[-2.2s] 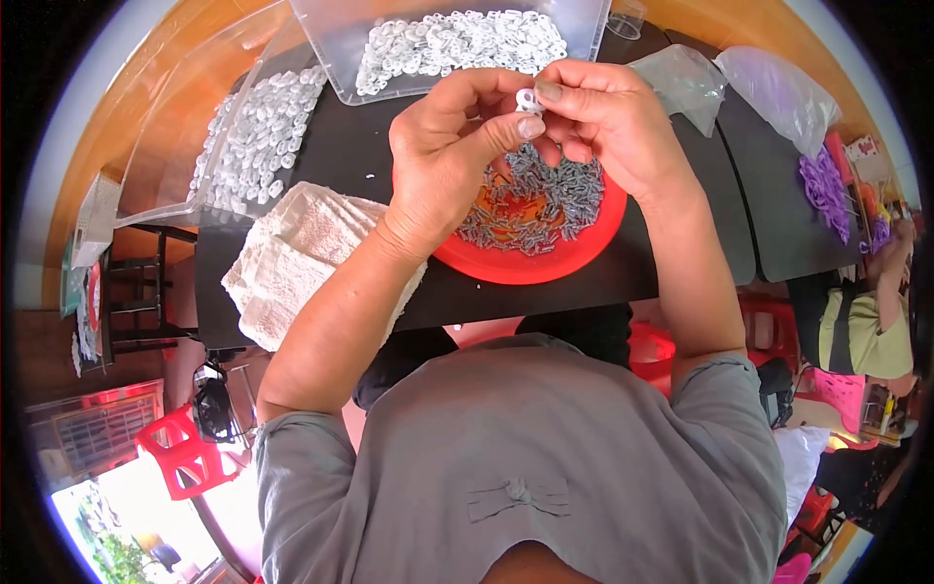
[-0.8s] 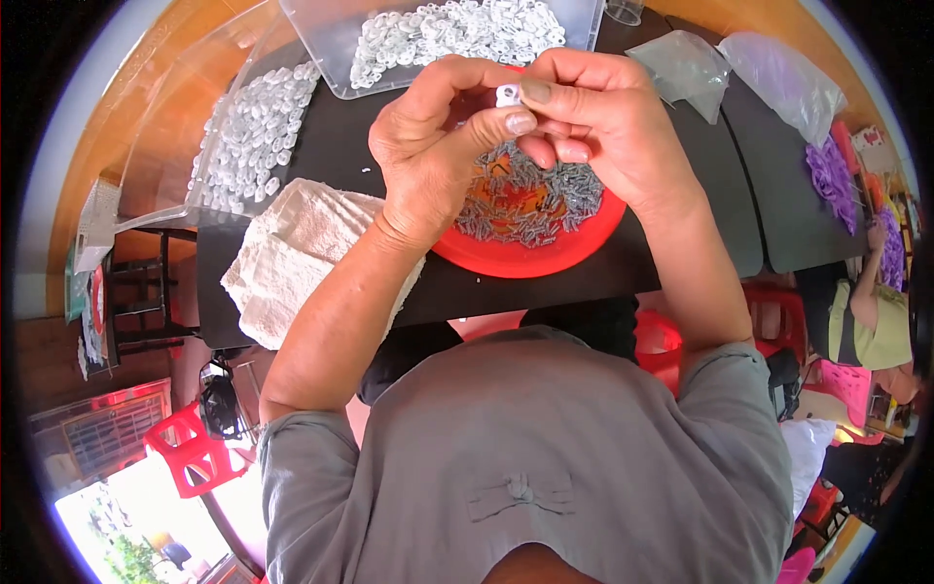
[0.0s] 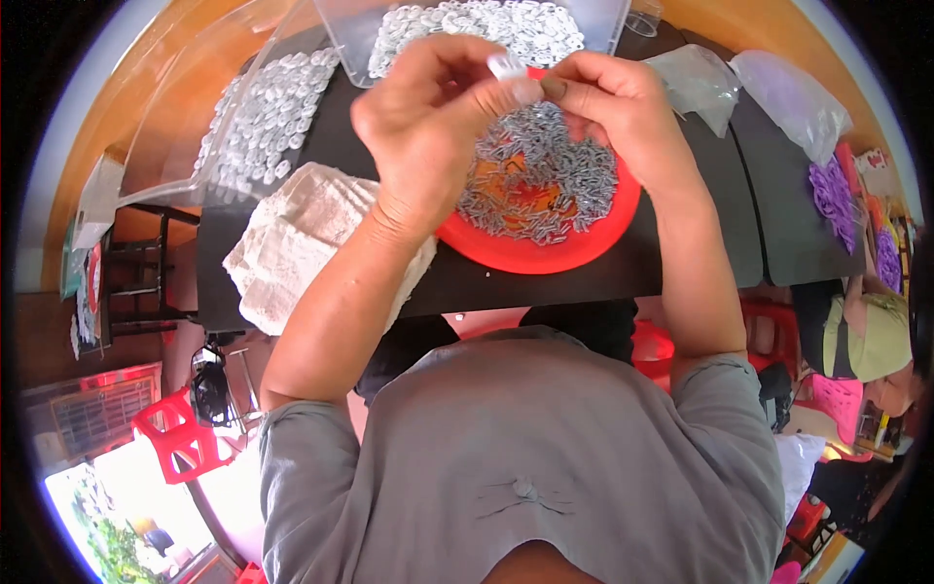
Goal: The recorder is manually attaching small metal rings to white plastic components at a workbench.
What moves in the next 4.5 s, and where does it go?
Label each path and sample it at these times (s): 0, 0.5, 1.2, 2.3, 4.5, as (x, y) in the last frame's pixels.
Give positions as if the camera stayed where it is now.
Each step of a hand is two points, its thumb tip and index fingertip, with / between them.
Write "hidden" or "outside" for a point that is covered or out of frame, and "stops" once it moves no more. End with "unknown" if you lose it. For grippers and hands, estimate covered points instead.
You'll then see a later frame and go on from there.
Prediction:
white plastic cord lock: (506, 66) (512, 101) (447, 152) (462, 159) hidden
left hand: (520, 82)/(494, 55) (528, 120)/(504, 95) (465, 184)/(436, 147) (488, 187)/(449, 151) (462, 61)/(451, 54)
right hand: (553, 88)/(547, 93) (545, 77)/(527, 97) (460, 107)/(464, 137) (477, 127)/(479, 151) (553, 120)/(548, 114)

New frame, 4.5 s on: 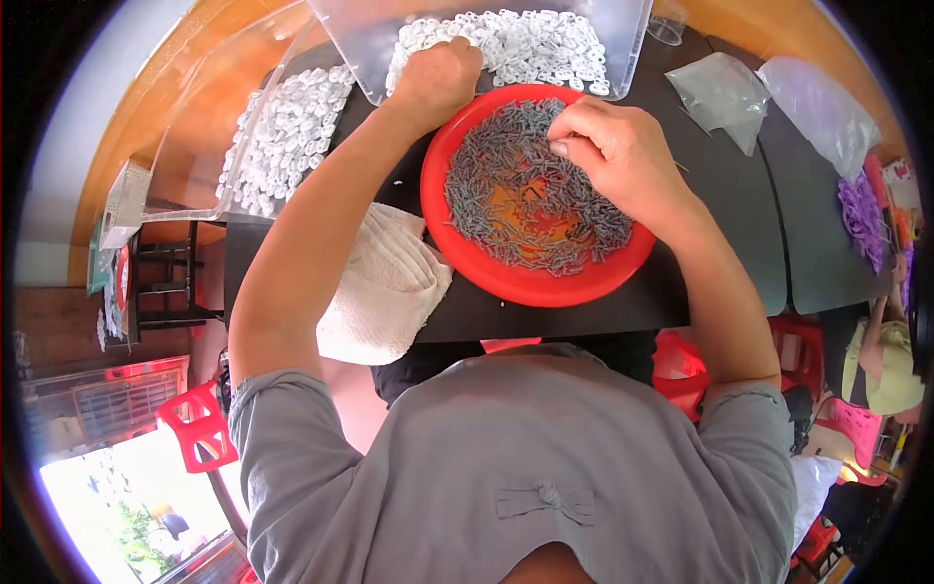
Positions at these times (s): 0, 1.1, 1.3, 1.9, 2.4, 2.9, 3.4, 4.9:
small white plastic component: hidden (549, 83) (532, 82) (525, 101) (521, 115) (517, 111) (530, 115) (515, 117)
small metal spring: hidden hidden hidden hidden (539, 107) (530, 110) hidden (518, 121)
left hand: (477, 74)/(465, 66) (532, 87)/(530, 85) (515, 83)/(522, 91) (508, 110)/(515, 116) (517, 117)/(522, 123) (511, 115)/(518, 118) (516, 124)/(526, 112) (512, 123)/(515, 116)
right hand: (569, 141)/(563, 135) (560, 83)/(550, 101) (539, 91)/(529, 103) (579, 148)/(572, 140) (557, 109)/(548, 106) (549, 114)/(538, 107) (553, 115)/(535, 95) (535, 116)/(517, 100)

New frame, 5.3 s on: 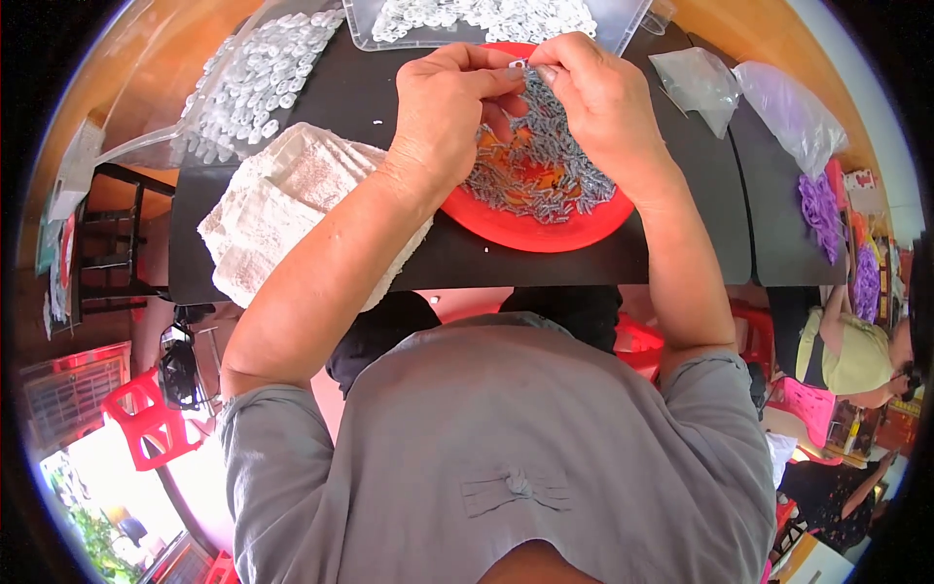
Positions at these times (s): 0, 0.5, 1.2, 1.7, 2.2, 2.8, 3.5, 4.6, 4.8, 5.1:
small white plastic component: (517, 66) (516, 69) (504, 73) (523, 84) (507, 75) (513, 75) hidden (503, 44) (507, 41) (516, 43)
left hand: (513, 70)/(514, 68) (513, 76)/(511, 87) (508, 79)/(509, 90) (521, 85)/(521, 96) (507, 76)/(508, 86) (510, 75)/(509, 85) (444, 23)/(452, 25) (484, 45)/(494, 55) (486, 48)/(499, 60) (500, 46)/(514, 57)
right hand: (552, 66)/(544, 58) (545, 76)/(536, 68) (541, 74)/(527, 66) outside outside outside (483, 57)/(474, 63) (533, 27)/(520, 22) (531, 39)/(517, 29) (534, 39)/(523, 38)

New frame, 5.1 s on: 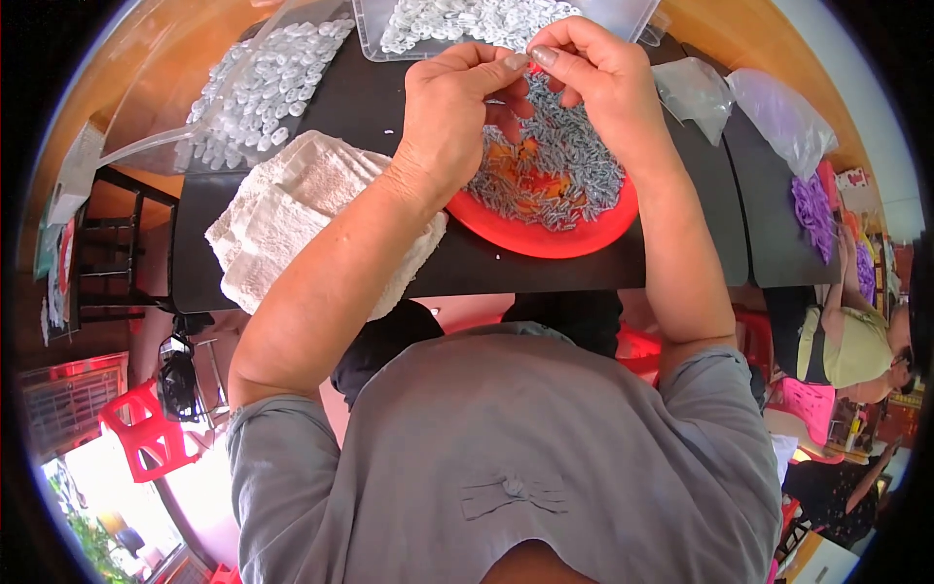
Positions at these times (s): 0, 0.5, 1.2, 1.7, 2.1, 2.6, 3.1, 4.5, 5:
small white plastic component: (525, 57) (522, 60) (516, 58) (528, 58) (519, 68) (517, 62) (519, 60) (527, 54) (546, 65)
left hand: (511, 59)/(523, 70) (510, 65)/(519, 80) (504, 58)/(515, 70) (513, 60)/(523, 74) (511, 68)/(518, 83) (506, 64)/(516, 79) (503, 59)/(515, 72) (518, 60)/(523, 75) (552, 77)/(535, 58)
right hand: (543, 53)/(532, 52) (542, 55)/(528, 58) (547, 50)/(534, 36) (542, 50)/(545, 51) (531, 67)/(528, 72) (544, 48)/(535, 50) (554, 53)/(543, 34) (551, 54)/(526, 38) (563, 53)/(548, 66)

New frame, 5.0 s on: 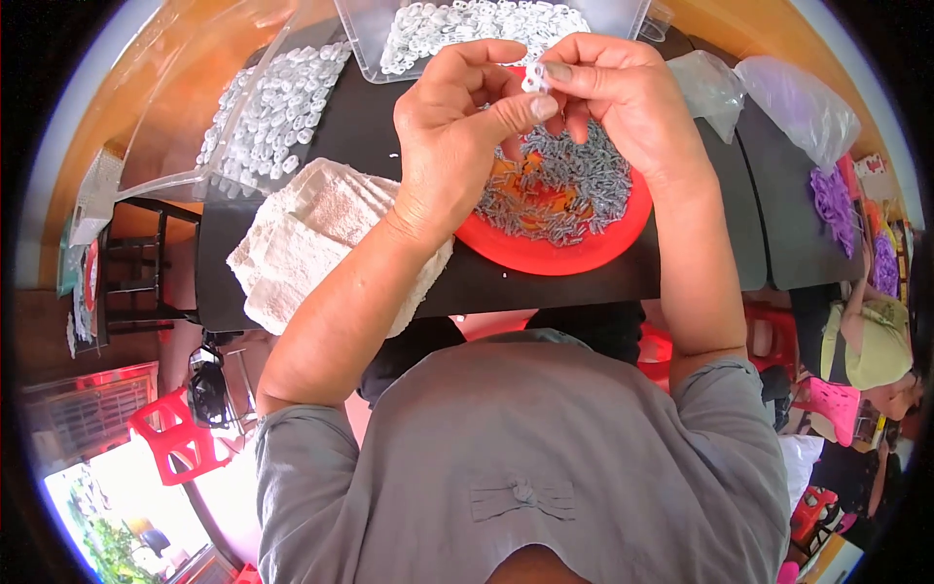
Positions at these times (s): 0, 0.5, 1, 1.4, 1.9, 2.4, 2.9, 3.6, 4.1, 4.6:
small white plastic component: (536, 80) (525, 98) (516, 96) (501, 78) hidden hidden hidden hidden hidden hidden
white plastic shell: (536, 72) (527, 97) (516, 95) (501, 77) hidden hidden hidden hidden hidden hidden
left hand: (541, 93)/(525, 74) (545, 116)/(531, 85) (534, 111)/(517, 87) (507, 90)/(485, 63) outside (533, 72)/(535, 86) (531, 87)/(533, 99) (528, 91)/(535, 108) (522, 84)/(528, 98) (519, 70)/(525, 92)
right hand: (552, 66)/(540, 81) (541, 84)/(542, 109) (537, 80)/(533, 111) (537, 94)/(529, 91) (540, 108)/(541, 100) (559, 83)/(546, 75) (563, 89)/(539, 61) (572, 84)/(558, 45) (544, 93)/(529, 77) (538, 77)/(534, 75)

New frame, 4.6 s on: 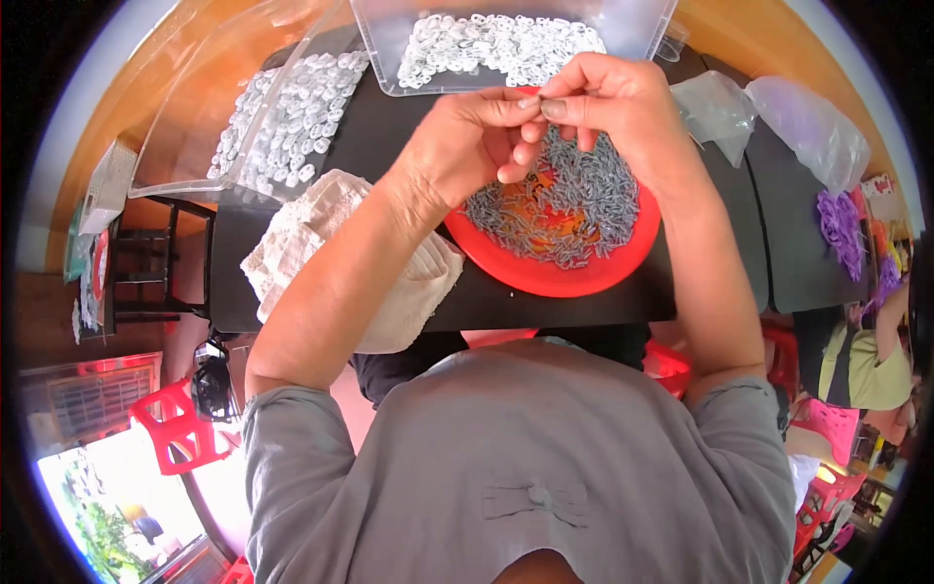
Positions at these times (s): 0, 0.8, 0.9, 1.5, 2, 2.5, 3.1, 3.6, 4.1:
small metal spring: (540, 101) (567, 125) (566, 124) (585, 96) (577, 92) (575, 97) stops
small white plastic component: hidden hidden hidden (526, 43) (570, 95) (573, 103) (575, 116) (562, 100) (566, 100)
left hand: (533, 95)/(537, 116) (513, 81)/(515, 71) (517, 79)/(516, 70) (525, 43)/(520, 54) (556, 92)/(559, 106) (567, 108)/(566, 115) (569, 117)/(575, 130) (552, 99)/(558, 117) (556, 103)/(560, 117)
right hand: (551, 102)/(546, 100) (578, 130)/(573, 122) (578, 129)/(573, 121) (595, 104)/(589, 100) (590, 94)/(585, 84) (585, 100)/(577, 95) stops

